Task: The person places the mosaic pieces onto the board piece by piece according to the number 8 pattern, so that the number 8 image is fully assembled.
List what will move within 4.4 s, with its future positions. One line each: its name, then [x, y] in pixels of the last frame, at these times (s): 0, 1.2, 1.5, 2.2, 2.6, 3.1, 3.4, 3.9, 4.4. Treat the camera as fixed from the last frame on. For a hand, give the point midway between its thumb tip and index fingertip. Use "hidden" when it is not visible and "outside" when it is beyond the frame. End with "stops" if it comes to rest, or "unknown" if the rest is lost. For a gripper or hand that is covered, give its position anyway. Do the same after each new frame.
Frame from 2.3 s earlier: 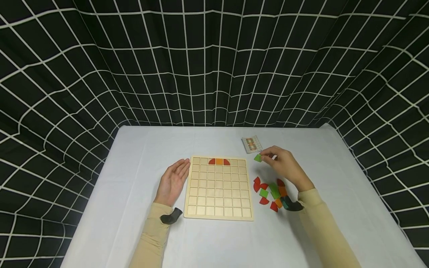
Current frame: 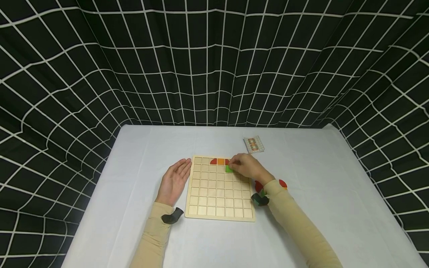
right hand: [233, 167] [234, 163] [240, 155] [267, 154] [276, 160] [281, 171] [281, 177] [279, 183] [279, 187]

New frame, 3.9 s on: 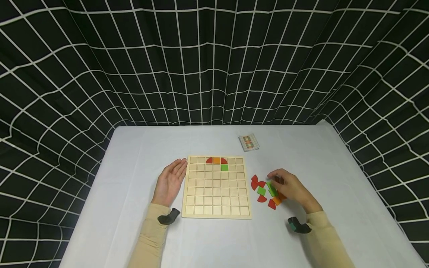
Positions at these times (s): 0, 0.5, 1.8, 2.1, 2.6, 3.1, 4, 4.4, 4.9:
green square tile: [271, 185] [271, 184] [263, 168] [254, 162] [240, 155] [222, 152] [209, 158] [208, 163] [208, 167]
right hand: [274, 180] [274, 184] [270, 167] [262, 162] [248, 154] [230, 150] [216, 156] [214, 161] [214, 165]

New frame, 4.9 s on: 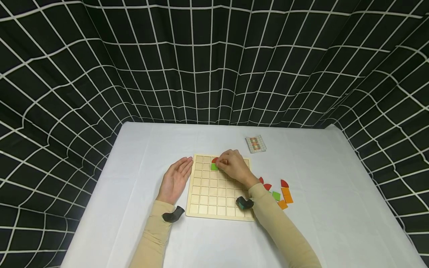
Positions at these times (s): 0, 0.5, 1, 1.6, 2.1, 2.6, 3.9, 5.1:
right hand: [220, 166] [220, 166] [235, 163] [239, 162] [254, 158] [266, 165] [265, 181] [264, 181]

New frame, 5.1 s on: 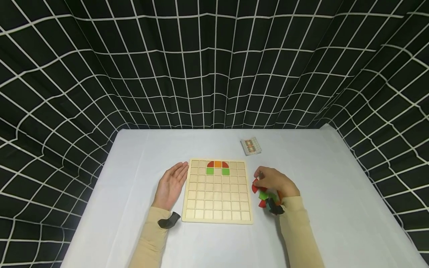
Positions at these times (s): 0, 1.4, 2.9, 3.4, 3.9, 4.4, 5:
red quarter-circle tile: [256, 182] [256, 180] [234, 171] [226, 176] stops
right hand: [259, 183] [258, 183] [241, 174] [234, 175] stops

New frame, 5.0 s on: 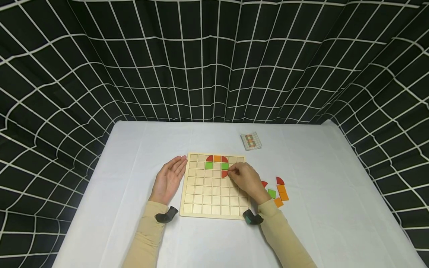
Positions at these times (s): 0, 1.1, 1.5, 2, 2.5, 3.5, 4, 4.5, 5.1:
red quarter-circle tile: [252, 183] [252, 183] [252, 183] [251, 182] [252, 179] [255, 178] [252, 170] [242, 164] [223, 159]
right hand: [232, 174] [249, 166] [254, 175] [252, 180] [253, 178] [259, 178] [258, 171] [248, 164] [230, 157]

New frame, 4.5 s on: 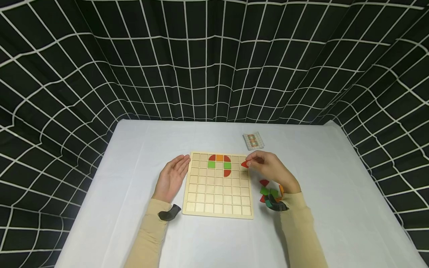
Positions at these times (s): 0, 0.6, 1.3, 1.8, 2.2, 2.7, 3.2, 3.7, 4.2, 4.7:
red quarter-circle tile: [245, 164] [227, 158] [216, 170] [217, 167] [211, 173] stops
right hand: [251, 164] [233, 156] [222, 169] [223, 167] [218, 174] [216, 176] [215, 176] [217, 175] [219, 169] [228, 158]

